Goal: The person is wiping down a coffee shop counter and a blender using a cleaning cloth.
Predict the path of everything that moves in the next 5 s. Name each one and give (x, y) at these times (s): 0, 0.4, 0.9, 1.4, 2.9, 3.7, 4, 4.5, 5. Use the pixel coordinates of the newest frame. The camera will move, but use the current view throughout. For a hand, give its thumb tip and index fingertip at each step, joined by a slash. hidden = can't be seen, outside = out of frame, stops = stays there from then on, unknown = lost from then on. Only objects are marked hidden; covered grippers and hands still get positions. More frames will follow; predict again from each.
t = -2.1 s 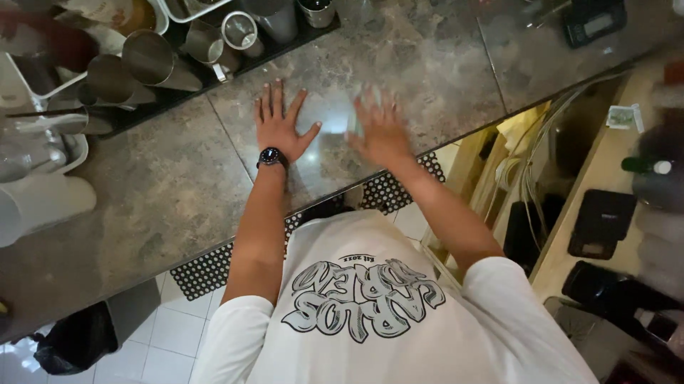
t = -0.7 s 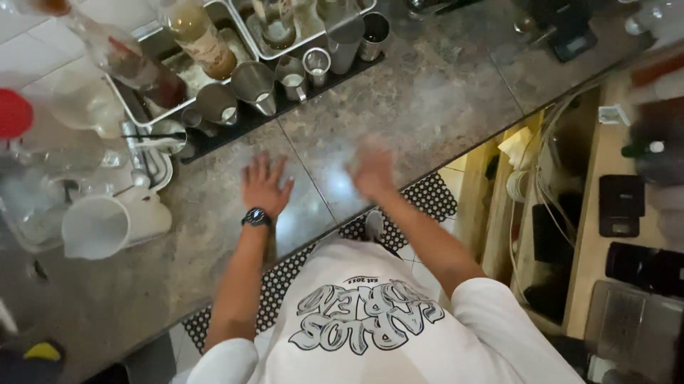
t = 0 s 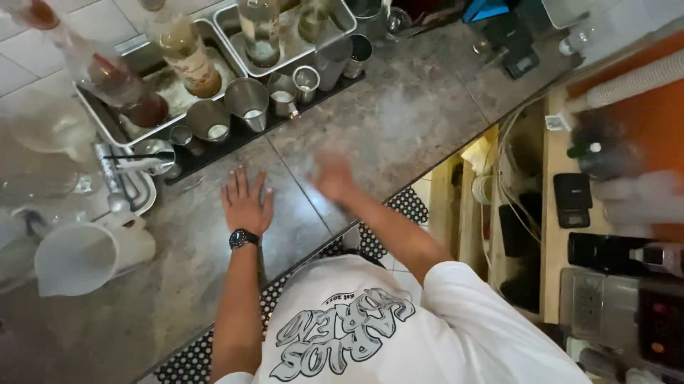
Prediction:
green checked cleaning cloth: (328, 167) (386, 151) (330, 209) (369, 120) (431, 124) (410, 160) (384, 173) (372, 165) (413, 152)
left hand: (271, 191)/(263, 172) (275, 194)/(261, 173) (275, 190)/(265, 171) (279, 190)/(268, 169) (278, 181)/(264, 158) (276, 184)/(260, 160) (274, 182)/(258, 157) (274, 182)/(257, 160) (275, 186)/(257, 165)
right hand: (309, 175)/(316, 154) (373, 155)/(378, 132) (323, 235)/(312, 206) (345, 128)/(362, 102) (411, 128)/(423, 118) (386, 166)/(401, 140) (362, 182)/(364, 152) (350, 171)/(362, 142) (392, 154)/(405, 131)

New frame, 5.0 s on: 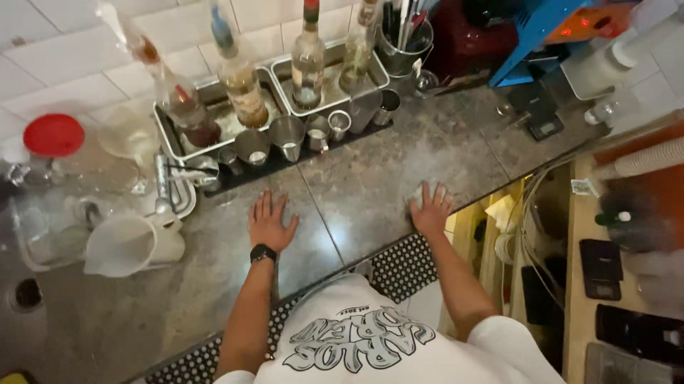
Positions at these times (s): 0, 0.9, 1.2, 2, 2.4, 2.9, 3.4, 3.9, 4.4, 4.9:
green checked cleaning cloth: (430, 202) (304, 239) (292, 197) (331, 222) (296, 192) (285, 232) (343, 245) (309, 206) (263, 237) (289, 252)
left hand: (296, 216)/(284, 195) (323, 245)/(302, 222) (313, 206)/(295, 182) (341, 236)/(336, 208) (320, 208)/(306, 179) (305, 240)/(288, 214) (355, 260)/(345, 229) (330, 212)/(307, 189) (282, 239)/(253, 220) (309, 263)/(298, 234)
right hand: (409, 201)/(424, 182) (369, 210)/(381, 189) stops

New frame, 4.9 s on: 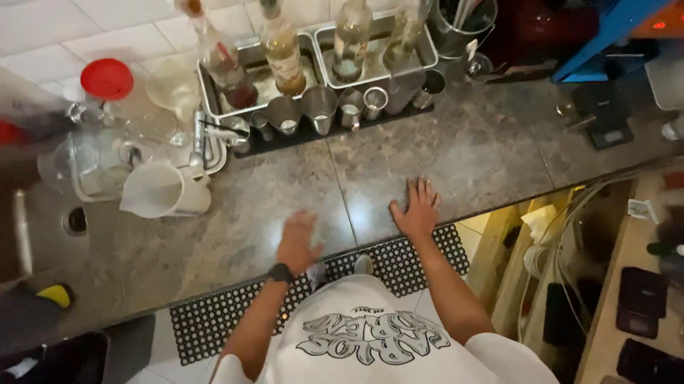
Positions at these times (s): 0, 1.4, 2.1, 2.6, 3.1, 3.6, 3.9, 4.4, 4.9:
green checked cleaning cloth: (302, 229) hidden (350, 196) (368, 194) (377, 201) (240, 247) (278, 221) (195, 204) (233, 199)
translucent plastic measuring pitcher: (165, 191) (165, 191) (165, 191) (165, 191) (165, 191) (100, 236) (75, 316) (53, 303) (93, 292)
left hand: (321, 243)/(315, 213) (269, 229)/(257, 208) (269, 232)/(258, 212) (272, 232)/(259, 211) (200, 239)/(179, 245) (177, 236)/(135, 221) (147, 291)/(125, 276) (124, 292)/(97, 276) (137, 292)/(104, 274)
right hand: (393, 202)/(409, 181) (286, 240)/(276, 217) (314, 235)/(310, 214) (340, 188)/(371, 171) (365, 198)/(381, 183) (240, 266)/(227, 247) (265, 225)/(271, 204) (188, 222)/(181, 194) (224, 212)/(222, 188)

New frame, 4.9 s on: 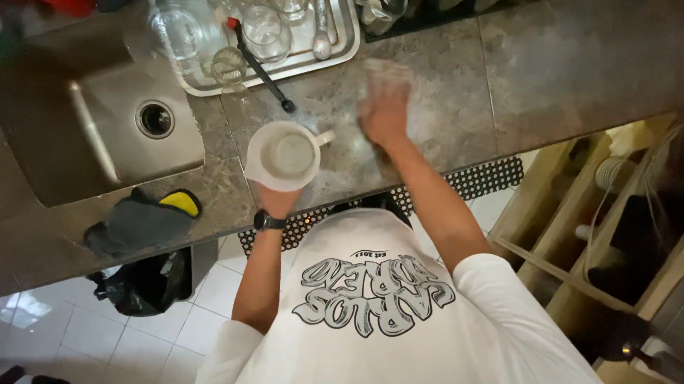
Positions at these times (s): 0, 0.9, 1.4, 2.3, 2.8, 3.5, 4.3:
green checked cleaning cloth: (387, 83) (447, 129) (424, 136) (389, 134) (332, 151) (430, 132) (434, 105)
translucent plastic measuring pitcher: (284, 156) (338, 72) (332, 61) (332, 61) (332, 61) (332, 61) (321, 70)
clear drinking glass: (237, 106) (237, 106) (237, 106) (217, 94) (217, 106) (230, 94) (230, 94)
left hand: (315, 165)/(285, 140) (363, 108)/(336, 73) (335, 111)/(298, 77) (237, 95)/(203, 84) (250, 125)/(205, 115) (272, 135)/(230, 126) (353, 93)/(307, 66)
right hand: (362, 101)/(369, 69) (423, 140)/(429, 110) (403, 157)/(407, 130) (366, 144)/(377, 116) (312, 166)/(305, 135) (399, 139)/(406, 109) (405, 118)/(409, 89)

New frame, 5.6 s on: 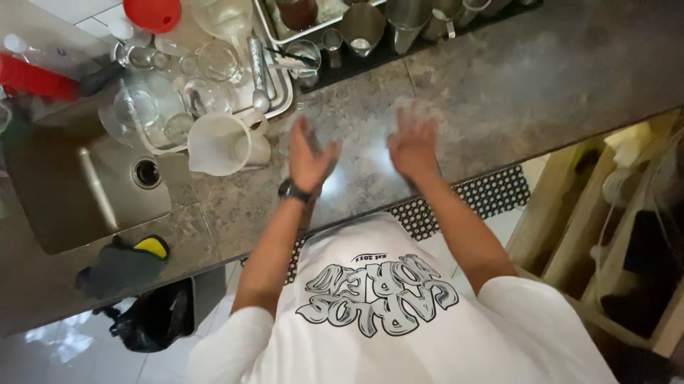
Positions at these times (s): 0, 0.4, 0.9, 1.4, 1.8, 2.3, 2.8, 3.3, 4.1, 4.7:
green checked cleaning cloth: (418, 126) (384, 161) (429, 135) (438, 111) (437, 118) (439, 119) (444, 118) (445, 118) (400, 200) (391, 234)
metal cup with spoons: (302, 62) (299, 55) (304, 128) (297, 143) (288, 136) stops
small steel jigger: (332, 46) (332, 46) (332, 46) (332, 46) (332, 46) (332, 46) (338, 39) (356, 94) (332, 205) (320, 204)
left hand: (336, 143)/(303, 118) (325, 67)/(285, 51) (323, 137)/(285, 117) (314, 151)/(276, 139) (308, 145)/(269, 132) (336, 171)/(317, 167) (346, 54)/(321, 21) (361, 103)/(350, 81) (337, 204)/(328, 189) (331, 207)/(325, 190)
right hand: (389, 134)/(398, 106) (370, 180)/(367, 156) (406, 147)/(418, 121) (413, 122)/(428, 95) (413, 131)/(426, 105) (414, 131)/(428, 108) (419, 128)/(436, 104) (418, 130)/(436, 106) (441, 183)/(408, 181) (402, 232)/(402, 229)

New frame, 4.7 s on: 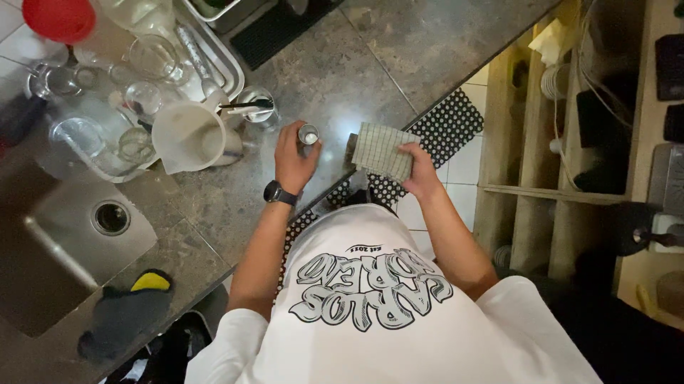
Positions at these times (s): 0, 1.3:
green checked cleaning cloth: (384, 150) (413, 97)
small steel jigger: (308, 138) (387, 96)
left hand: (319, 141)/(307, 125) (400, 80)/(378, 95)
right hand: (394, 142)/(392, 142) (411, 104)/(403, 79)

